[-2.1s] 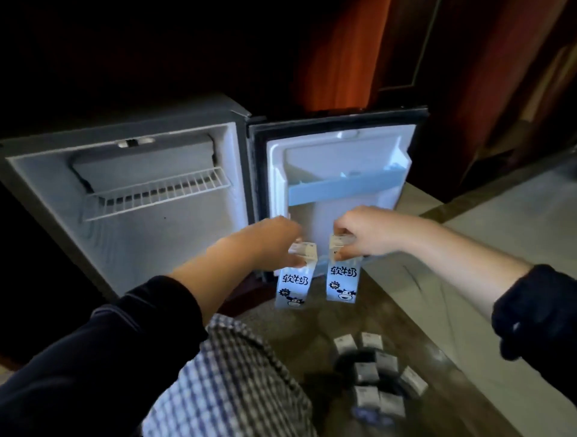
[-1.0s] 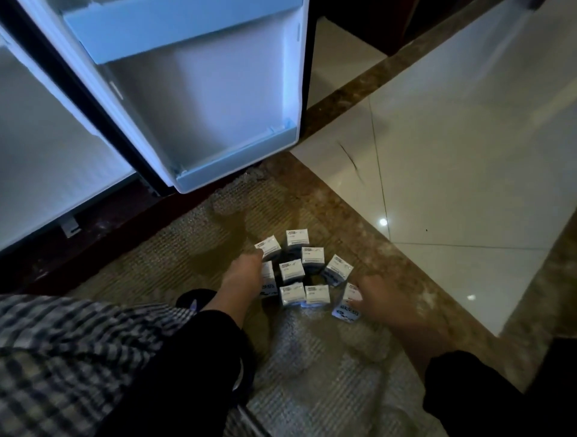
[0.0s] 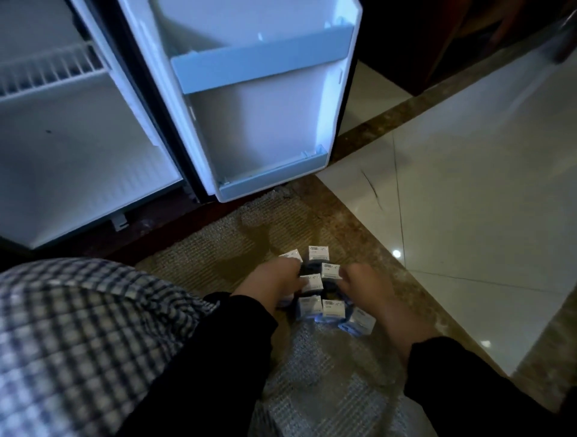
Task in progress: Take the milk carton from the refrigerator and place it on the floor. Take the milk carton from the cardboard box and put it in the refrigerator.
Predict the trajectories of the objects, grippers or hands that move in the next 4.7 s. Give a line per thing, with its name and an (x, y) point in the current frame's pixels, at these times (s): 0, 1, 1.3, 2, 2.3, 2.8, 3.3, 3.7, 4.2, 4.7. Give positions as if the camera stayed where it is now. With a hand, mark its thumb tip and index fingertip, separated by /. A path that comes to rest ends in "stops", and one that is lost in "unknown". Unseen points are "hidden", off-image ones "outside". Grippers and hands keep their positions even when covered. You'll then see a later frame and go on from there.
left hand: (308, 277)/(297, 274) outside outside outside outside outside outside outside outside outside
right hand: (337, 276)/(342, 281) outside outside outside outside outside outside outside outside outside

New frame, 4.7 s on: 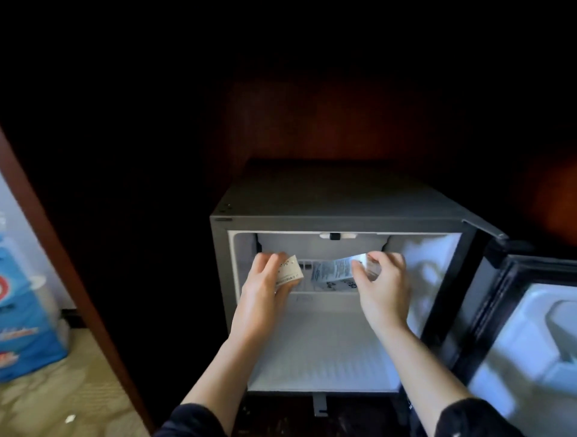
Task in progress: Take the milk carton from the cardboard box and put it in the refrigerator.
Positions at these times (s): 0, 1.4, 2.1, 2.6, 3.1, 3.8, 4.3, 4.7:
blue and white milk carton: (289, 273) (286, 253) (283, 250) stops
blue and white milk carton: (343, 272) (309, 252) stops
left hand: (294, 279)/(290, 257) (281, 267)/(276, 239) (284, 273)/(276, 266) (238, 343)/(237, 344) outside outside outside outside
right hand: (356, 262)/(364, 261) (305, 263)/(311, 259) (311, 268)/(316, 270) (262, 320)/(267, 326) outside outside outside outside

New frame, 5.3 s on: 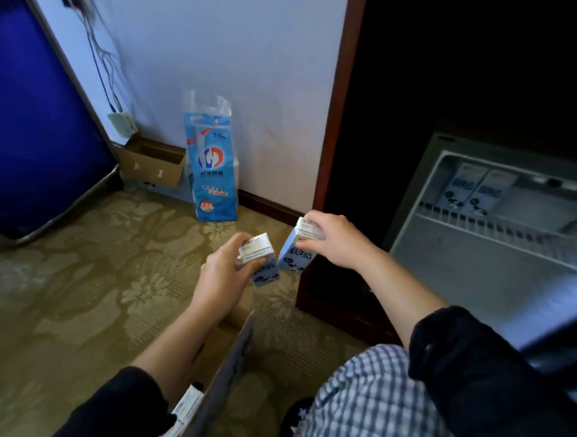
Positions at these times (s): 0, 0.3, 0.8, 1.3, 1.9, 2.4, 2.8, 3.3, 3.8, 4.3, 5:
blue and white milk carton: (260, 259) (359, 218) (507, 205) (548, 212) (540, 213) (544, 210) (525, 206) (521, 203) stops
blue and white milk carton: (300, 245) (418, 219) outside outside outside (566, 222) (550, 216) (545, 213) (555, 211) stops
left hand: (264, 259)/(260, 243) (361, 214)/(358, 196) (505, 212)/(496, 187) (541, 220)/(544, 198) (536, 213)/(526, 189) (525, 239)/(533, 198) (501, 237)/(507, 212) (506, 239)/(500, 216) (453, 246)/(451, 235) (336, 256)/(325, 253) (206, 389)/(198, 383)
right hand: (294, 243)/(304, 234) (414, 218)/(420, 204) (571, 230)/outside outside (562, 218)/outside (528, 231)/(558, 234) (522, 224)/(547, 227) (529, 223)/(542, 226) (514, 240)/(522, 238) (361, 256)/(364, 261) (215, 358)/(215, 349)

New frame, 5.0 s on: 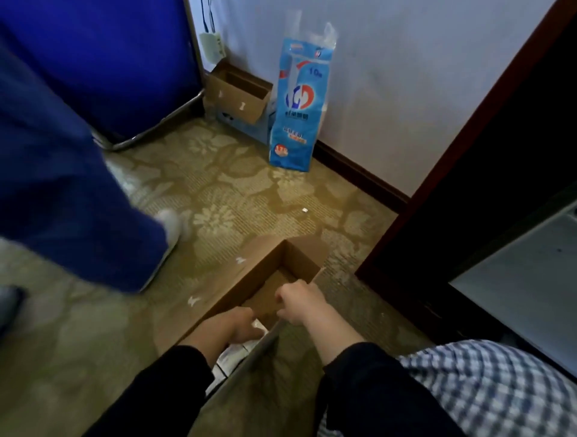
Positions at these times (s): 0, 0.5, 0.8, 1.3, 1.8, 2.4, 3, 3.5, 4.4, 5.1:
blue and white milk carton: (258, 329) (251, 334) (247, 326) (283, 283) (440, 251) outside outside outside outside outside
left hand: (266, 331)/(256, 323) (255, 344)/(245, 330) (254, 329)/(246, 321) (289, 265)/(288, 254) (445, 225)/(439, 209) outside outside outside outside outside
right hand: (280, 307)/(278, 297) (258, 330)/(260, 313) (255, 325)/(252, 313) (290, 274)/(290, 260) (446, 234)/(446, 221) outside outside outside outside outside

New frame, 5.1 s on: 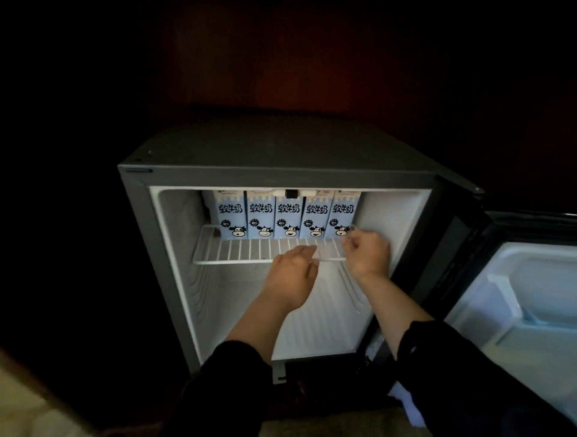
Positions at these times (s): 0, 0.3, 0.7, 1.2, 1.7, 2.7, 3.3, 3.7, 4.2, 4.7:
blue and white milk carton: hidden hidden hidden hidden hidden hidden hidden outside (244, 349) (254, 305)
blue and white milk carton: hidden hidden hidden hidden hidden hidden outside outside (275, 341) (271, 301)
left hand: (316, 257)/(315, 243) (264, 300)/(259, 310) outside outside unknown
right hand: (347, 236)/(346, 240) (297, 266)/(302, 281) outside outside unknown

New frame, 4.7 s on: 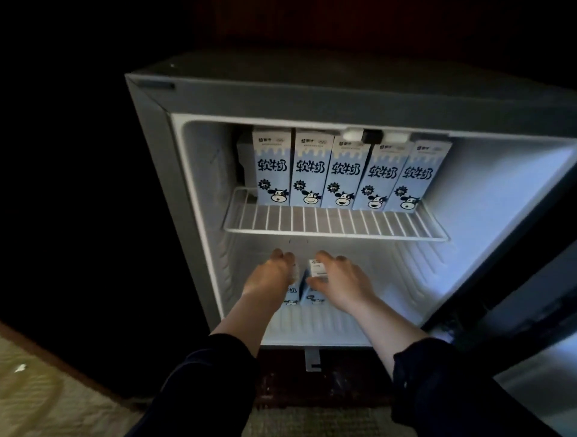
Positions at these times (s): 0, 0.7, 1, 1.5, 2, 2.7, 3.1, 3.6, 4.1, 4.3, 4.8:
blue and white milk carton: (292, 284) (288, 270) (287, 268) stops
blue and white milk carton: (315, 281) (306, 268) (304, 266) (306, 267) (301, 273) (295, 282) stops
left hand: (283, 278)/(289, 264) (280, 257)/(292, 236) (278, 254)/(289, 230) (284, 265)/(279, 242) (245, 302)/(239, 301) outside outside unknown
right hand: (308, 276)/(312, 258) (302, 259)/(305, 244) (302, 259)/(302, 242) (309, 259)/(308, 239) (266, 284)/(274, 293) outside unknown

